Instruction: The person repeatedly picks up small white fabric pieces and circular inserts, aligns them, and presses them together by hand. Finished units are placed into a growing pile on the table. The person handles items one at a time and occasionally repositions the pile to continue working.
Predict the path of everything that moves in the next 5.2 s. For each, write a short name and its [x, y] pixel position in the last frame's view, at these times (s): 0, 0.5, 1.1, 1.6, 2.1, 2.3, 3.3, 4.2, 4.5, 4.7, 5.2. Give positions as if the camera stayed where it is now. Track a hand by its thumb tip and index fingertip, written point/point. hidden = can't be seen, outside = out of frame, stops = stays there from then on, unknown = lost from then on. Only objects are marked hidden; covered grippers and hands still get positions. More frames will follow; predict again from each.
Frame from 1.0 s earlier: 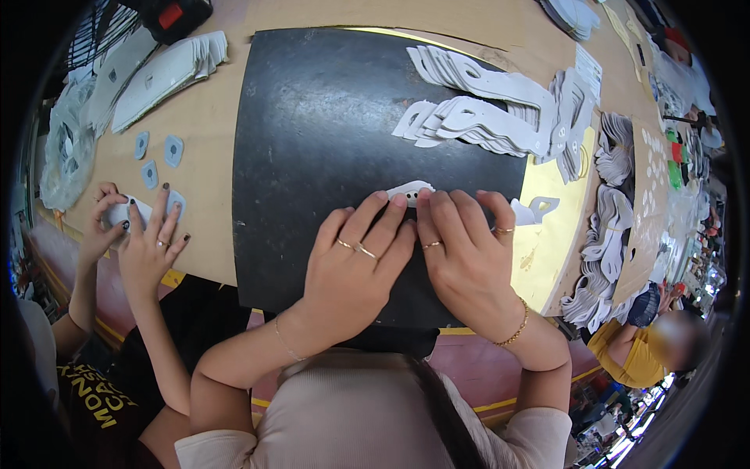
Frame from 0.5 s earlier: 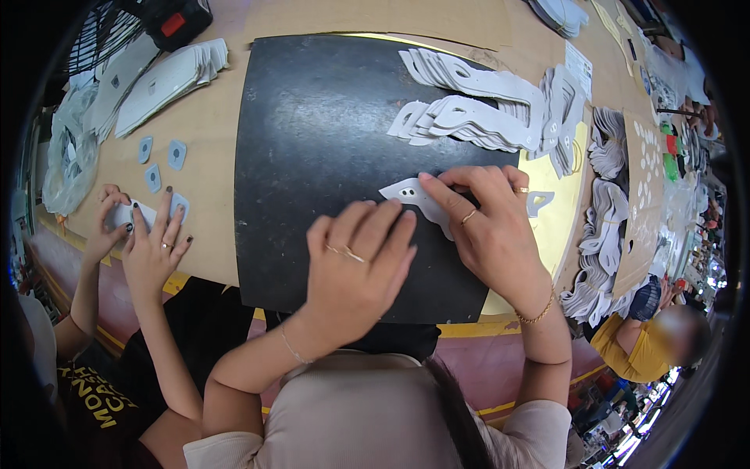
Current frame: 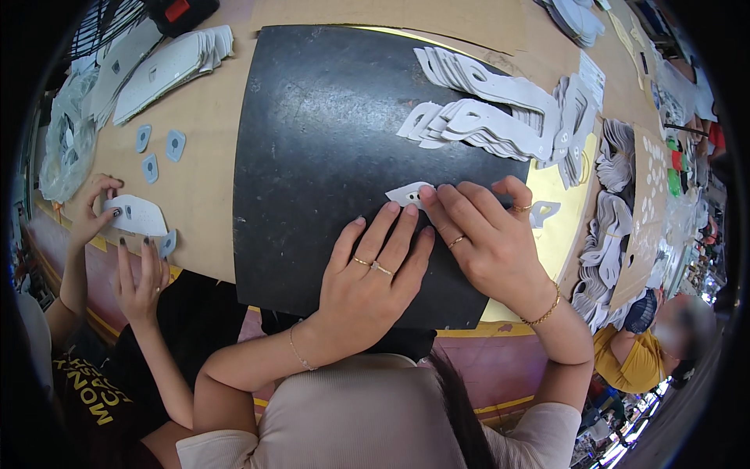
curved white fabric strip: [420, 192] [427, 195] [422, 196] [421, 197] [475, 200] [478, 207] [416, 183] [453, 233] [463, 231] [465, 220] [438, 257]
left hand: [414, 266]/[422, 234] [391, 213]/[399, 178] [387, 220]/[402, 189] [382, 220]/[399, 190] [360, 223]/[378, 189] [360, 223]/[378, 192] [354, 232]/[384, 192] [377, 224]/[399, 185] [416, 246]/[443, 203] [412, 259]/[435, 221] [396, 260]/[403, 242]
right hand: [448, 229]/[429, 193] [421, 252]/[424, 208] [408, 255]/[418, 210] [407, 256]/[416, 210] [408, 236]/[411, 196] [395, 224]/[397, 198] [444, 236]/[421, 202] [496, 227]/[499, 196] [530, 232]/[538, 210] [520, 211]/[519, 194] [474, 229]/[488, 171]

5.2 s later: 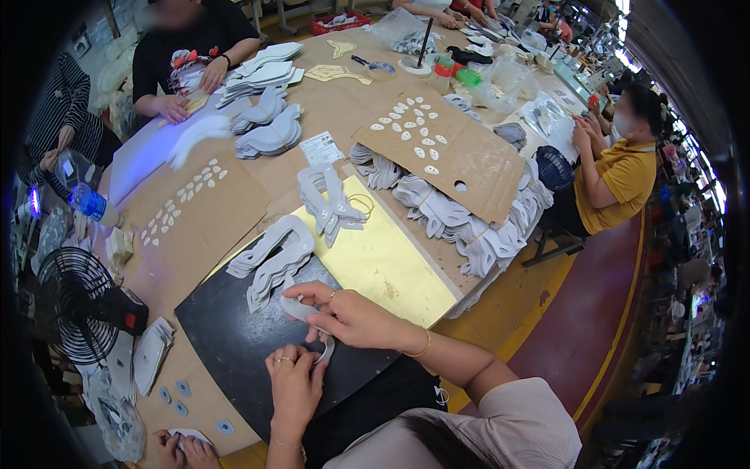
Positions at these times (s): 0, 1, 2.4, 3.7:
curved white fabric strip: [327, 344] [331, 354] [315, 365] [322, 362]
left hand: [324, 364]/[316, 353] [316, 347]/[310, 333] [416, 158]/[411, 151] [252, 364]/[273, 345]
right hand: [310, 318]/[285, 291] [275, 335]/[261, 322] [263, 330]/[249, 310] [287, 329]/[281, 325]

